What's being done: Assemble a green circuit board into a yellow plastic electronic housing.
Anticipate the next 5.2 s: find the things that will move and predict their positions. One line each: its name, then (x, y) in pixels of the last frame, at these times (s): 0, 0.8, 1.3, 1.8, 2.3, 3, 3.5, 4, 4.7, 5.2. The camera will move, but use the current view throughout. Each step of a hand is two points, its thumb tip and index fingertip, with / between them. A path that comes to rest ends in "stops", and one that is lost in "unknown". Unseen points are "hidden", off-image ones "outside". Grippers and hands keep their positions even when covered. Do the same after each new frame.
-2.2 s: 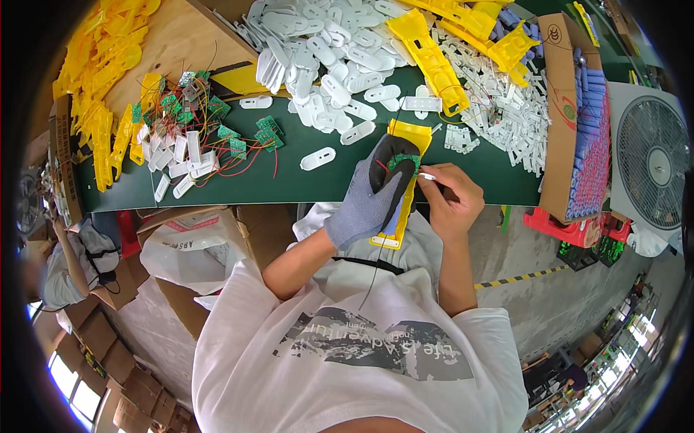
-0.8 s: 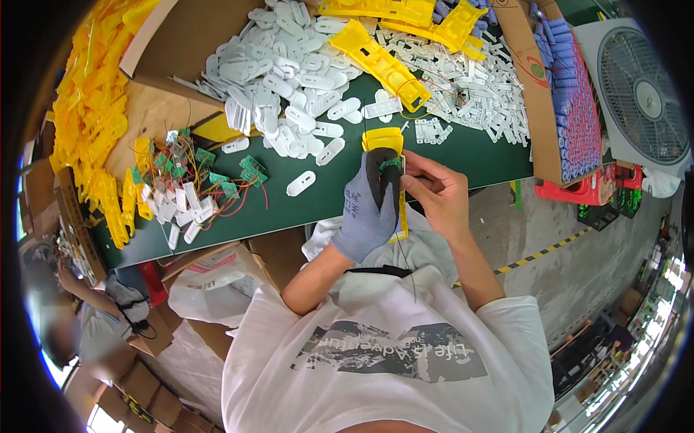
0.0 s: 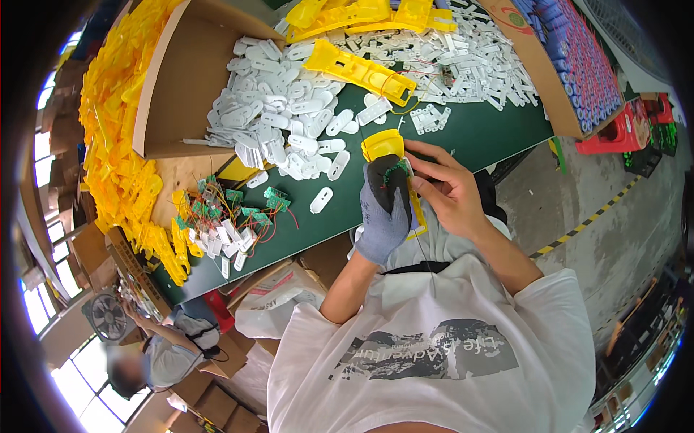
yellow plastic housing: (397, 183) (445, 107) outside outside outside stops
green circuit board with wires: (395, 172) (439, 69) hidden hidden hidden hidden hidden hidden hidden hidden
white oval plastic cover: (409, 168) (462, 70) hidden hidden hidden hidden hidden hidden hidden hidden
yellow plastic housing: hidden hidden hidden hidden outside (370, 169) (334, 177) (325, 165) (383, 173) (365, 162)
green circuit board with wires: (446, 76) (446, 76) (446, 76) (446, 76) (446, 76) (446, 76) (446, 76) (413, 83) (432, 155) (428, 144)
left hand: (398, 178)/(395, 163) (449, 89)/(443, 59) outside outside outside (390, 187)/(318, 184) (354, 197)/(337, 169) (349, 176)/(325, 161) (394, 178)/(359, 151) (381, 162)/(350, 145)
right hand: (416, 180)/(405, 154) (472, 112)/(467, 64) (442, 138)/(440, 126) (447, 140)/(443, 131) (449, 131)/(446, 123) (422, 165)/(410, 156) (382, 181)/(378, 176) (403, 89)/(395, 74) (405, 149)/(399, 135) (399, 151)/(393, 135)

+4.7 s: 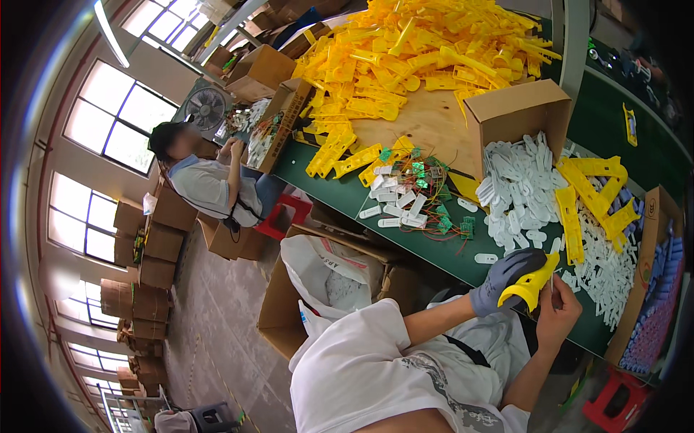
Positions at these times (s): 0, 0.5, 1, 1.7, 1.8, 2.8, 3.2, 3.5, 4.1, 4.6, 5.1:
yellow plastic housing: (531, 284) (527, 269) (534, 285) (524, 236) (524, 232) (515, 200) (509, 200) (527, 247) (535, 285) stops
green circuit board with wires: (549, 303) (553, 296) (559, 288) (564, 309) (563, 311) (560, 309) (568, 309) (574, 302) (554, 284) stops
left hand: (530, 292)/(538, 261) (531, 278)/(534, 253) (536, 287)/(543, 264) (528, 250)/(525, 237) (528, 245)/(524, 232) (518, 211)/(515, 186) (510, 210)/(504, 176) (518, 256)/(530, 213) (532, 279)/(544, 265) (529, 282)/(542, 267) (529, 287)/(541, 268)
right hand: (549, 285)/(554, 275) (544, 282)/(550, 272) (554, 280)/(563, 269) (542, 301)/(568, 267) (542, 305)/(568, 269) (541, 314)/(555, 284) (554, 303)/(570, 292) (562, 298)/(570, 294) (549, 280)/(550, 287) stops

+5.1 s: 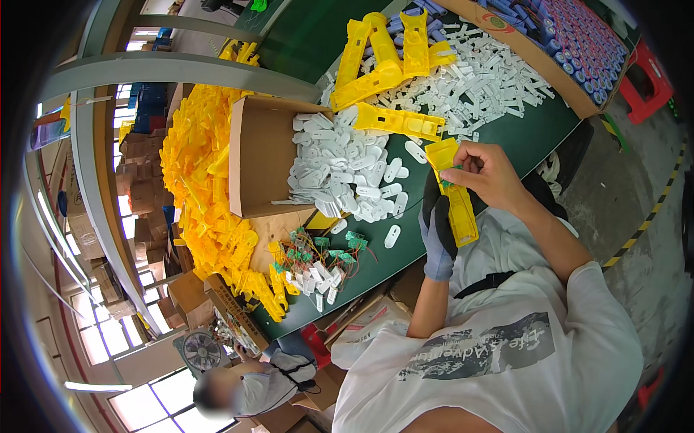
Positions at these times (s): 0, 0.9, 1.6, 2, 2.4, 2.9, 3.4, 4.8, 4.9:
yellow plastic housing: (453, 193) (446, 193) (455, 193) (456, 190) (439, 185) (452, 182) (461, 183) stops
left hand: (446, 200)/(437, 170) (433, 190)/(433, 178) (443, 194)/(439, 179) (444, 192)/(440, 179) (432, 194)/(427, 181) (460, 240)/(437, 222) (443, 211)/(428, 186) (416, 224)/(394, 203) (454, 220)/(443, 190)
right hand: (445, 176)/(460, 175) (452, 174)/(454, 171) (462, 178)/(471, 181) (459, 173)/(469, 178) (459, 189)/(456, 173) (486, 190)/(474, 161) (493, 192)/(480, 166) stops

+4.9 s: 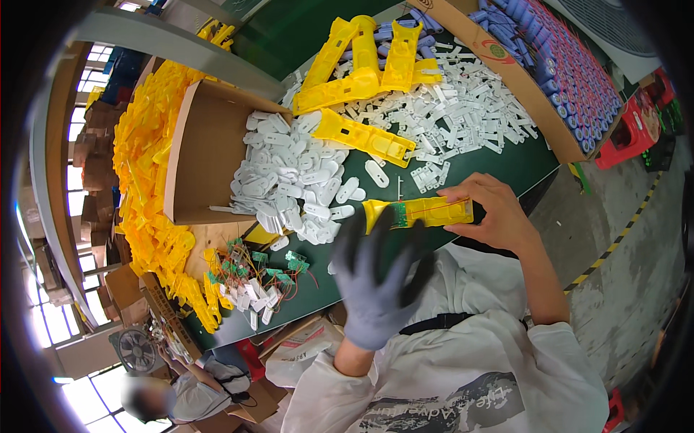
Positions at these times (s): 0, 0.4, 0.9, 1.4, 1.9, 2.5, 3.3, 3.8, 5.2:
green circuit board with wires: (398, 215) (400, 219) (401, 223) hidden hidden hidden hidden hidden (400, 231)
small white plastic clip: hidden hidden hidden hidden hidden (451, 170) (464, 174) (464, 204) (465, 206)
left hand: (410, 255)/(403, 223) (429, 232)/(431, 208) (393, 234)/(388, 215) (431, 236)/(429, 215) (425, 243)/(426, 224) (414, 238)/(411, 228) (414, 235)/(408, 225) stops
right hand: (454, 227)/(448, 199) (453, 228)/(463, 209) (455, 230)/(454, 205) (457, 232)/(450, 206) (458, 235)/(453, 211) (458, 170)/(458, 164) (474, 180)/(475, 176) (477, 223)/(468, 210) (463, 55)/(474, 56)

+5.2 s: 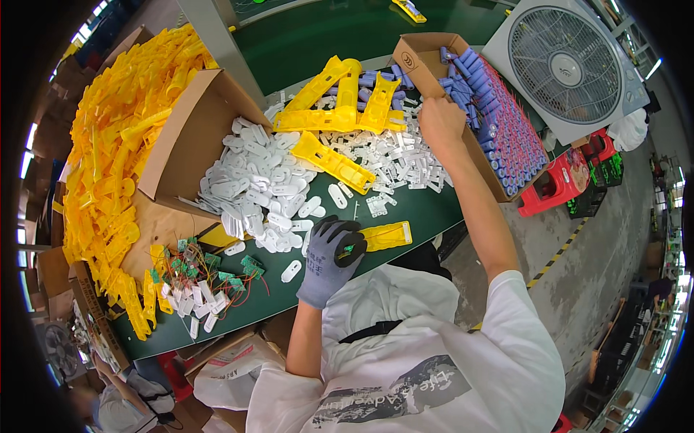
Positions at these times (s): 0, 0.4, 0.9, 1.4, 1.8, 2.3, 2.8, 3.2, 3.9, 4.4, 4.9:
yellow plastic housing: (371, 239) (369, 240) (368, 240) (364, 242) (358, 239) (341, 245) (318, 249) (316, 251) (326, 247) stops
green circuit board with wires: (348, 249) (347, 249) (347, 249) (347, 251) (348, 240) (332, 234) (307, 236) (308, 237) (320, 231) stops
small white plastic clip: (407, 232) (406, 232) (405, 232) hidden hidden hidden (347, 286) stops
purple cylindrical battery: hidden (439, 134) (433, 131) (376, 239) (373, 237) (358, 257) (328, 265) (326, 269) (337, 270) stops
white oval plastic cover: (337, 195) (337, 195) (337, 195) (337, 195) (337, 195) (337, 195) (337, 195) (337, 195) (353, 225) (351, 232) (339, 228)
left hand: (360, 249)/(359, 240) (359, 250)/(356, 241) (358, 247)/(357, 239) (358, 252)/(357, 241) (325, 261)/(318, 243) (372, 278)/(321, 254) (334, 266)/(287, 228) (327, 256)/(296, 227) (320, 236)/(313, 223) (327, 240)/(317, 222) (326, 239)/(315, 224)
right hand: (423, 111)/(432, 113) (449, 152)/(456, 148) (427, 140)/(431, 126) (379, 246)/(372, 234) (383, 246)/(374, 232) (367, 284)/(360, 239) (347, 217)/(349, 197) (341, 201)/(349, 192) (352, 230)/(347, 219) (342, 240)/(345, 244) (338, 242)/(336, 221)

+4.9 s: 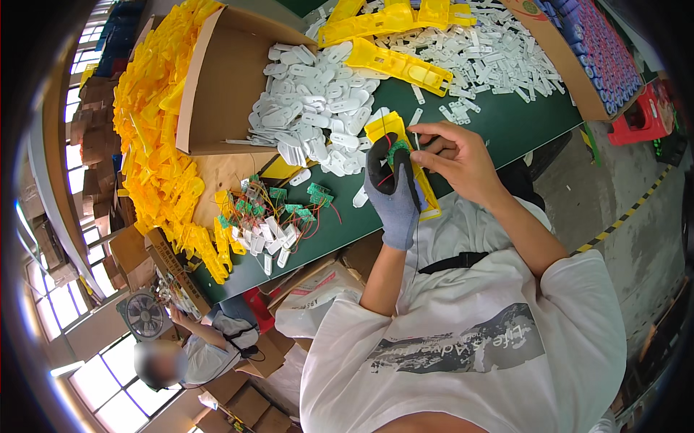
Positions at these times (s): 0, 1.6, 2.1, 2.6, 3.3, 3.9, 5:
yellow plastic housing: (403, 167) (411, 162) (411, 154) (404, 163) (383, 9) outside outside
green circuit board with wires: (398, 150) (407, 149) (410, 142) (404, 152) outside hidden hidden
purple cylindrical battery: (420, 195) hidden hidden hidden (397, 36) hidden hidden
yellow plastic housing: (345, 10) (345, 10) (345, 10) (345, 10) (345, 10) (345, 10) (438, 127)
left hand: (403, 155)/(389, 139) (414, 162)/(401, 143) (415, 154)/(403, 138) (410, 163)/(400, 148) outside outside (434, 105)/(370, 82)
right hand: (416, 157)/(413, 134) (422, 163)/(416, 137) (426, 154)/(418, 131) (420, 160)/(411, 136) (467, 149)/(472, 149) (446, 156)/(466, 169) (493, 141)/(481, 119)

